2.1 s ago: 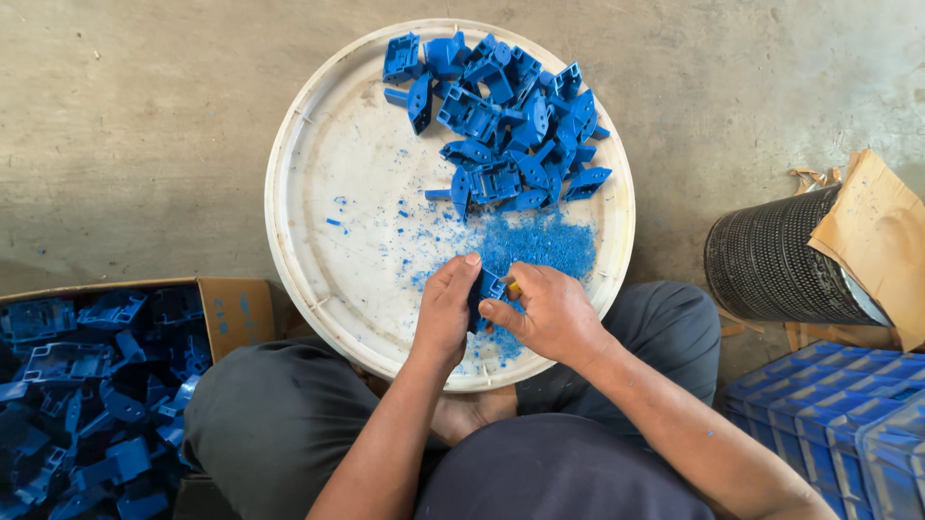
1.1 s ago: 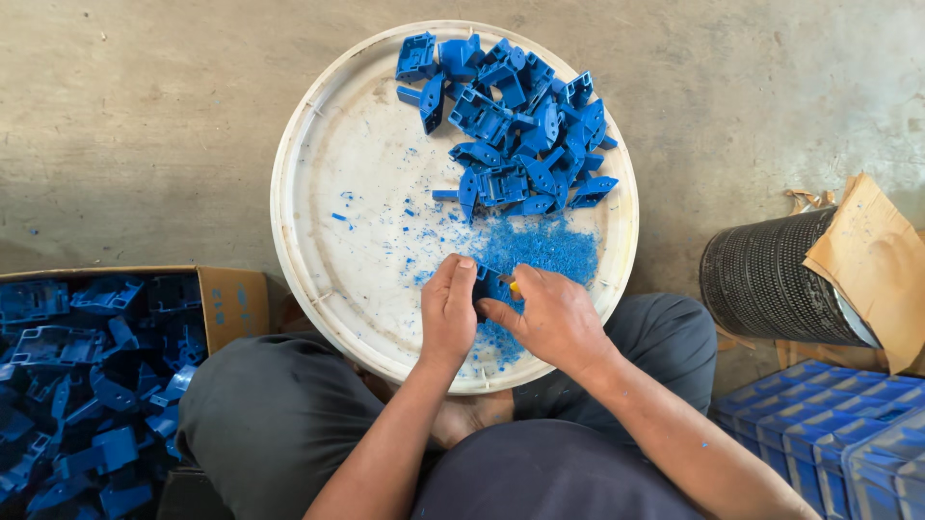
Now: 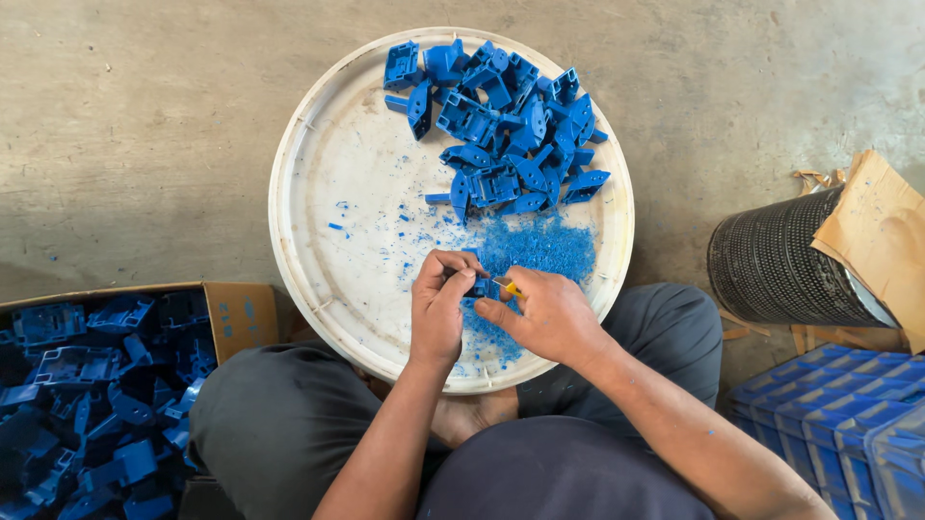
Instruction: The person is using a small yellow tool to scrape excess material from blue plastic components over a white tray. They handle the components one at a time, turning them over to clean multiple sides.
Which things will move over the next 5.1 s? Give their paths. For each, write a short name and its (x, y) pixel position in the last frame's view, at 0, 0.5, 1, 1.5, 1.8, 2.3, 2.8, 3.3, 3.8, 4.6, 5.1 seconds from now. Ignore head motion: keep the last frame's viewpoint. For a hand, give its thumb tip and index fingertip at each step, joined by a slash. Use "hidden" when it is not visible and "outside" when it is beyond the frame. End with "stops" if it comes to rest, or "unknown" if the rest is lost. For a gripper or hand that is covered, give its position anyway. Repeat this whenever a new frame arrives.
blue plastic component: (478, 285) (475, 282) (479, 283) (485, 299) (484, 301) (485, 302) (484, 297) (484, 292) stops
small yellow knife: (513, 290) (512, 298) (523, 287) (512, 288) (510, 290) (509, 293) (507, 302) (508, 303) (508, 295) (508, 296) (505, 307)
left hand: (469, 274)/(465, 271) (475, 280)/(468, 271) (466, 263)/(473, 266) (478, 260)/(482, 279) (478, 260)/(481, 278) (479, 261)/(483, 278) (477, 259)/(478, 278) (477, 257)/(478, 277) (474, 256)/(475, 277) (474, 254)/(476, 276) (467, 252)/(469, 274)
right hand: (478, 311)/(511, 300) (476, 307)/(508, 310) (483, 312)/(516, 295) (475, 347)/(512, 293) (473, 348)/(513, 295) (475, 351)/(512, 296) (470, 340)/(511, 304) stops

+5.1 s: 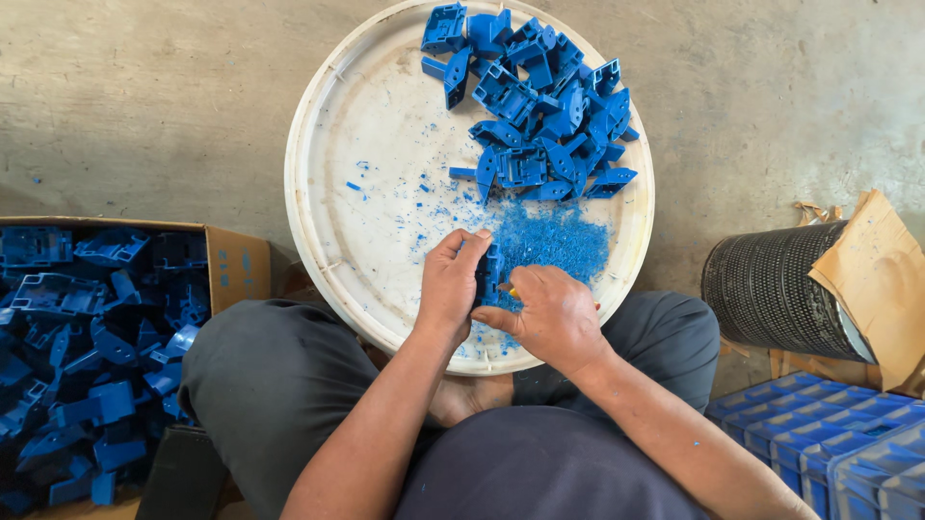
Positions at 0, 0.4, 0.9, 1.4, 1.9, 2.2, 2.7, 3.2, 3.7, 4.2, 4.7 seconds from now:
small yellow knife: (516, 293) (514, 300) (522, 280) (521, 285) (518, 297) (541, 260) (533, 266) (529, 282) (520, 279) stops
left hand: (485, 232)/(483, 255) (472, 230)/(475, 253) (453, 234)/(462, 242) (459, 236)/(468, 244) (459, 233)/(468, 244) (467, 228)/(479, 244) (480, 229)/(481, 245) (466, 221)/(468, 243) (469, 224)/(470, 245) stops
right hand: (474, 318)/(518, 296) (475, 311)/(522, 313) (484, 293)/(517, 294) (486, 290)/(517, 292) (491, 298)/(517, 308) (530, 253)/(538, 258) (507, 262)/(525, 265) (492, 305)/(515, 275) (482, 304)/(510, 280) (485, 303)/(512, 277) (484, 297)/(508, 271)

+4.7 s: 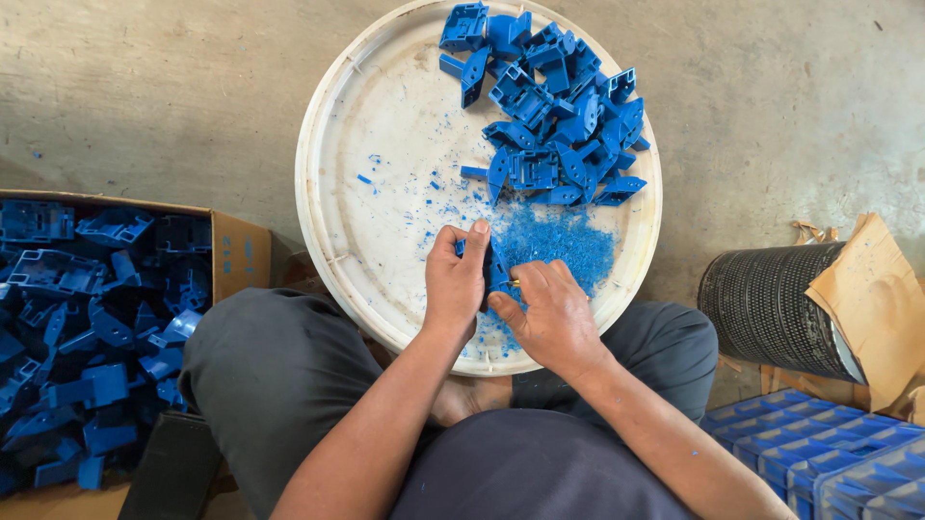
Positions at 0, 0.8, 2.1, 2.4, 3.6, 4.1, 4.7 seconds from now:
small yellow knife: (519, 283) (555, 284) (558, 295) (526, 299) (539, 315) (556, 318) (538, 300)
left hand: (481, 223)/(479, 250) (495, 236)/(487, 261) (497, 233)/(491, 259) (493, 234)/(491, 258) (493, 240)/(488, 263) (493, 241)/(489, 267) (468, 229)/(487, 247)
right hand: (488, 301)/(512, 277) (490, 321)/(523, 297) (519, 314)/(523, 291) (485, 327)/(519, 299) (509, 314)/(506, 290) (533, 280)/(530, 286) (521, 270)/(525, 257)

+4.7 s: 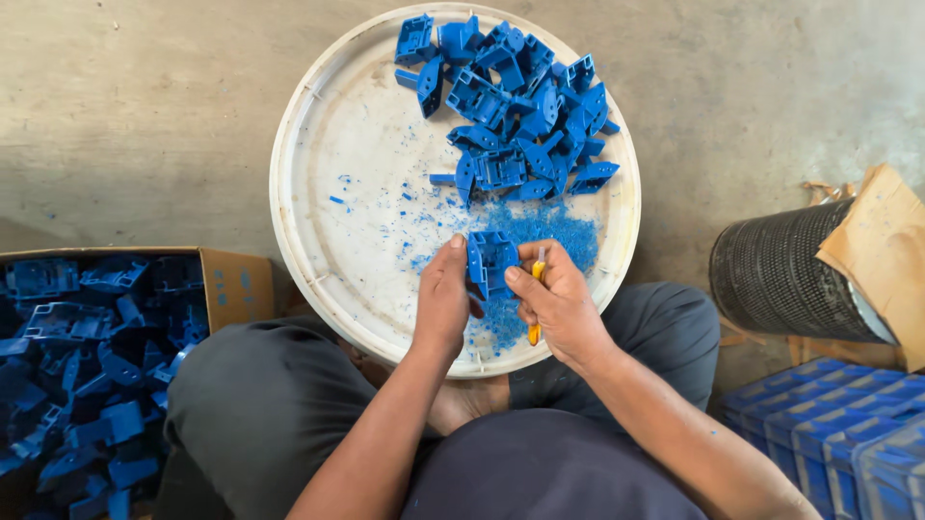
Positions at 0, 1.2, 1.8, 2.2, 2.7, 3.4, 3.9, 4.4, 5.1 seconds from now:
blue plastic component: (491, 263) (483, 304) (437, 283) (441, 291) (451, 294) (453, 294) (449, 292) stops
small yellow knife: (536, 300) (512, 295) (513, 353) (487, 328) (471, 328) (483, 315) (489, 310) (487, 307) (481, 338)
left hand: (457, 240)/(481, 255) (481, 279)/(471, 271) (422, 254)/(431, 263) (430, 268)/(424, 266) (436, 273)/(431, 272) (437, 269)/(434, 275) (433, 268)/(431, 273) (435, 269)/(432, 275) (430, 268)/(428, 268)
right hand: (514, 273)/(519, 259) (488, 302)/(490, 287) (509, 319)/(484, 303) (506, 351)/(483, 326) (481, 349)/(457, 329) (494, 341)/(481, 298) (501, 330)/(484, 305) (497, 331)/(489, 294) (497, 358)/(480, 324)

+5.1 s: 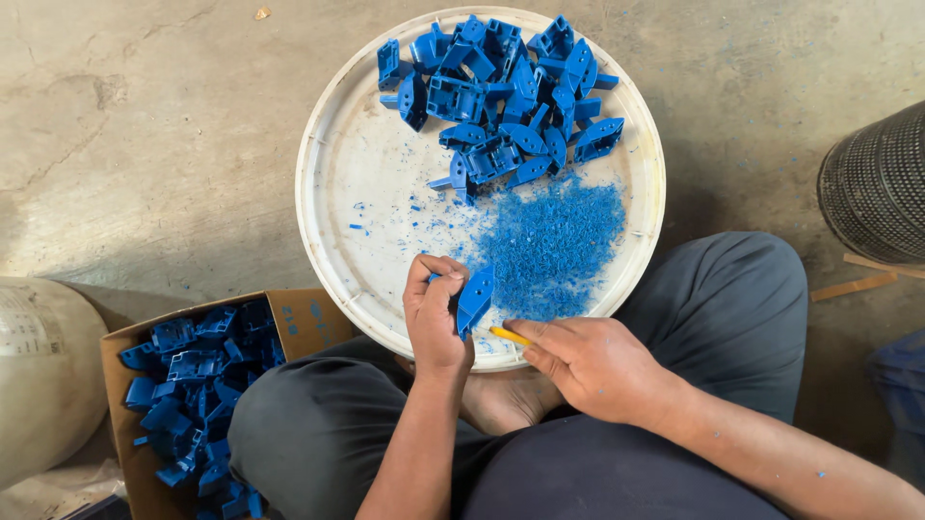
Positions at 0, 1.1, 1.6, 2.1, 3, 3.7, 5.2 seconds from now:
small yellow knife: (512, 337) (513, 320) (509, 336) (510, 337) (505, 321) (511, 319) (541, 317)
left hand: (454, 280)/(450, 280) (468, 278)/(462, 286) (464, 284)/(452, 295) (462, 281)/(455, 288) (457, 276)/(453, 287) (461, 283)/(454, 292) (505, 356)/(484, 288)
right hand: (528, 354)/(512, 323) (529, 334)/(518, 315) (525, 349)/(509, 336) (526, 350)/(507, 329) (517, 342)/(505, 305) (525, 343)/(515, 309) (553, 322)/(537, 302)

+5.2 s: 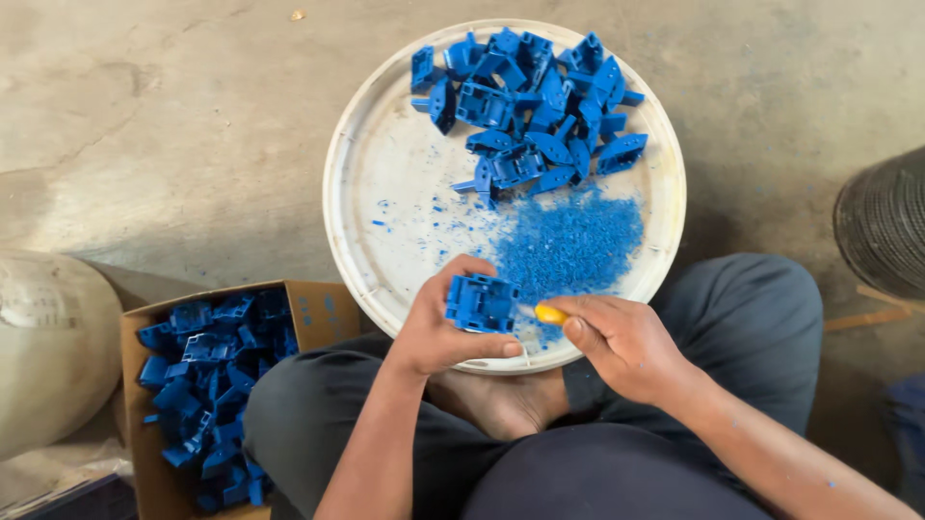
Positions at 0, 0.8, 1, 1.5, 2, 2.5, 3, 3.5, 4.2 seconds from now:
small yellow knife: (551, 313) (518, 323) (519, 321) (518, 301) (531, 294) (527, 304) (527, 305) (528, 305) (526, 296)
left hand: (514, 348)/(496, 281) (510, 353)/(515, 305) (515, 346)/(514, 295) (530, 318)/(509, 278) (527, 318)/(507, 265) (523, 330)/(511, 281) (524, 331)/(512, 281) (525, 329)/(512, 282) (525, 320)/(509, 274)
right hand: (562, 318)/(547, 299) (527, 337)/(531, 313) (527, 332)/(530, 307) (533, 314)/(529, 291) (541, 306)/(537, 293) (536, 316)/(534, 299) (534, 316)/(534, 300) (536, 314)/(537, 300) (538, 306)/(537, 293)

